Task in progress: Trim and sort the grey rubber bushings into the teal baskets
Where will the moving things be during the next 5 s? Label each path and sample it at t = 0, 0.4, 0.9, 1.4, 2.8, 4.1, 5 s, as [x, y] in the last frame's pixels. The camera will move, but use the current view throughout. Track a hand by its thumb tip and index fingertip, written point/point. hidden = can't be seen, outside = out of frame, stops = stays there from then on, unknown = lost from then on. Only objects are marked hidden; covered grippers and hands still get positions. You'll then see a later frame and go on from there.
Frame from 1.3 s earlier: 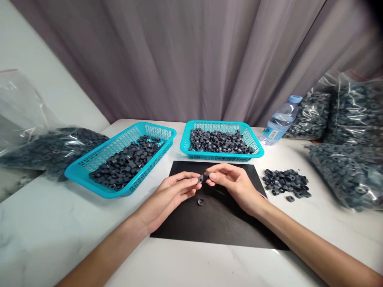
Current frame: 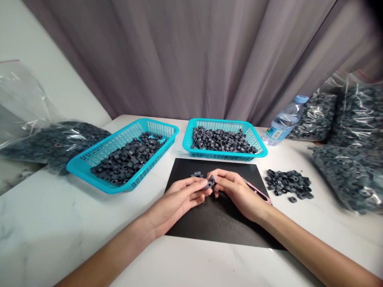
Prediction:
pink thread snips: [257, 191] [257, 191] [257, 191] [257, 188] [247, 205] [248, 211] [249, 211]
grey rubber bushing: [212, 179] [213, 176] [211, 180] [225, 193] [226, 199] [233, 208] [233, 209]
left hand: [208, 182]/[211, 184] [171, 155]/[169, 154] [208, 183]/[205, 168] [225, 196]/[226, 186] [223, 208]/[229, 193] [229, 216]/[237, 201] [231, 217]/[239, 200]
right hand: [212, 177]/[208, 183] [214, 173]/[213, 180] [213, 178]/[212, 183] [249, 186]/[247, 180] [254, 213]/[242, 194] [251, 216]/[248, 194] [253, 215]/[249, 192]

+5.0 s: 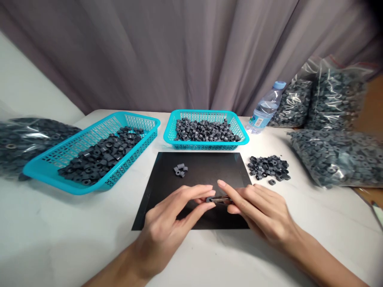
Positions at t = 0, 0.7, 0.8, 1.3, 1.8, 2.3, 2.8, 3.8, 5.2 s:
left hand: [208, 208]/[212, 190] [209, 209]/[211, 193] [208, 209]/[211, 193] [206, 205]/[207, 189] [205, 205]/[205, 185] [205, 204]/[206, 185] [206, 204]/[206, 187] [206, 204]/[207, 187] [208, 209]/[210, 194]

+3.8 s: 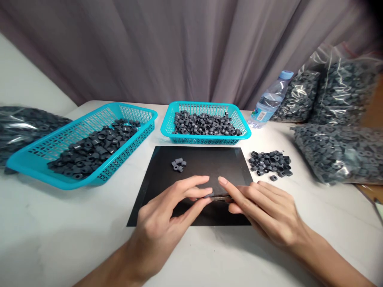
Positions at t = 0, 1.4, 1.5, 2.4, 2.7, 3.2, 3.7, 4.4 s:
pink thread snips: [224, 199] [225, 201] [226, 201] [227, 202] [226, 202] [226, 202] [227, 203] [234, 186]
grey rubber bushing: [208, 196] [212, 201] stops
left hand: [204, 201]/[206, 184] [206, 206]/[209, 191] [207, 206]/[211, 189] [206, 205]/[211, 191] [207, 205]/[213, 190] [208, 206]/[215, 193] [208, 206]/[215, 194] [209, 205]/[215, 190]
right hand: [234, 201]/[224, 180] [233, 202]/[224, 185] [234, 202]/[226, 185] [234, 202]/[224, 184] [234, 203]/[224, 184] [234, 202]/[224, 185] [235, 203]/[225, 186] [242, 189]/[232, 169]

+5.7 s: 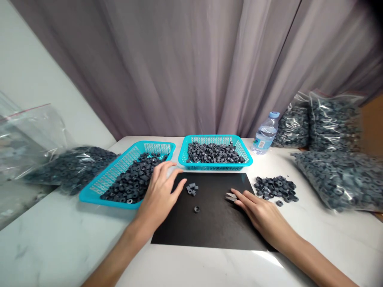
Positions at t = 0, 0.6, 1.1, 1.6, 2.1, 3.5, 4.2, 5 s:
pink thread snips: [233, 198] [234, 198] [235, 197] [247, 198] stops
grey rubber bushing: hidden hidden [213, 197] [226, 211] [224, 207] [228, 197] hidden hidden
grey rubber bushing: hidden hidden hidden [222, 217] [219, 215] [208, 207] [180, 183] [200, 194]
left hand: [185, 181]/[185, 174] [193, 182]/[195, 179] [213, 198]/[213, 188] [225, 213]/[224, 207] [224, 204]/[223, 209] [209, 196]/[215, 201] [177, 180]/[184, 180] [202, 195]/[204, 189]
right hand: [239, 204]/[232, 190] [239, 203]/[233, 191] [238, 202]/[234, 188] [234, 213]/[230, 215] [234, 215]/[232, 217] [234, 203]/[233, 202] [177, 171]/[176, 174] [197, 194]/[195, 199]

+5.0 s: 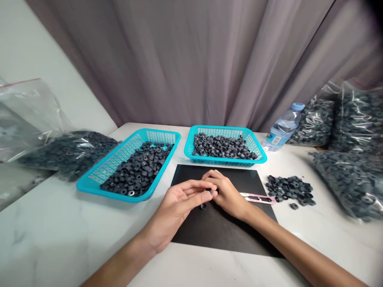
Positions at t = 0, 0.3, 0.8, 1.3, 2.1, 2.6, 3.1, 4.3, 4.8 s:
grey rubber bushing: [209, 191] [210, 191] [168, 160] hidden hidden hidden hidden hidden hidden
left hand: [212, 192]/[214, 186] [215, 197]/[214, 187] [172, 166]/[172, 156] [208, 195]/[212, 185] [205, 190]/[201, 183] [200, 187]/[198, 179] [204, 189]/[203, 182] [177, 210]/[181, 213] [149, 165]/[145, 161]
right hand: [203, 189]/[201, 194] [206, 188]/[203, 192] [204, 184]/[201, 185] [207, 187]/[204, 189] [209, 186]/[204, 183] [210, 183]/[208, 179] [208, 186]/[206, 179] [202, 195]/[203, 187] [206, 213]/[203, 205]

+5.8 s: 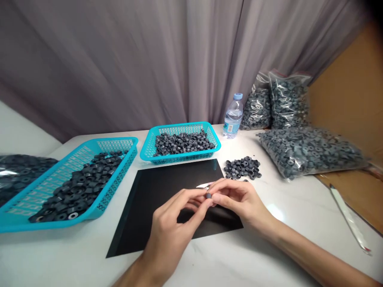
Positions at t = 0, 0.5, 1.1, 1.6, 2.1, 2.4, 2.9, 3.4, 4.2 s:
pink thread snips: [206, 185] [206, 185] [206, 185] [206, 185] [222, 182] [220, 189] [208, 199] [209, 199] [212, 196]
grey rubber bushing: [208, 195] [210, 200] [209, 203] [204, 199] [205, 198] [201, 196] stops
left hand: [209, 206]/[210, 197] [209, 209]/[208, 205] [210, 210]/[205, 210] [207, 199]/[201, 200] [204, 200]/[203, 199] [202, 199]/[196, 197] [202, 202]/[195, 199] stops
right hand: [215, 198]/[211, 195] [214, 201]/[213, 198] [215, 204]/[215, 205] [216, 193]/[210, 179] [226, 184]/[223, 189] [225, 198]/[213, 185] [222, 209]/[206, 187] [221, 207]/[205, 186] [225, 205]/[210, 187]

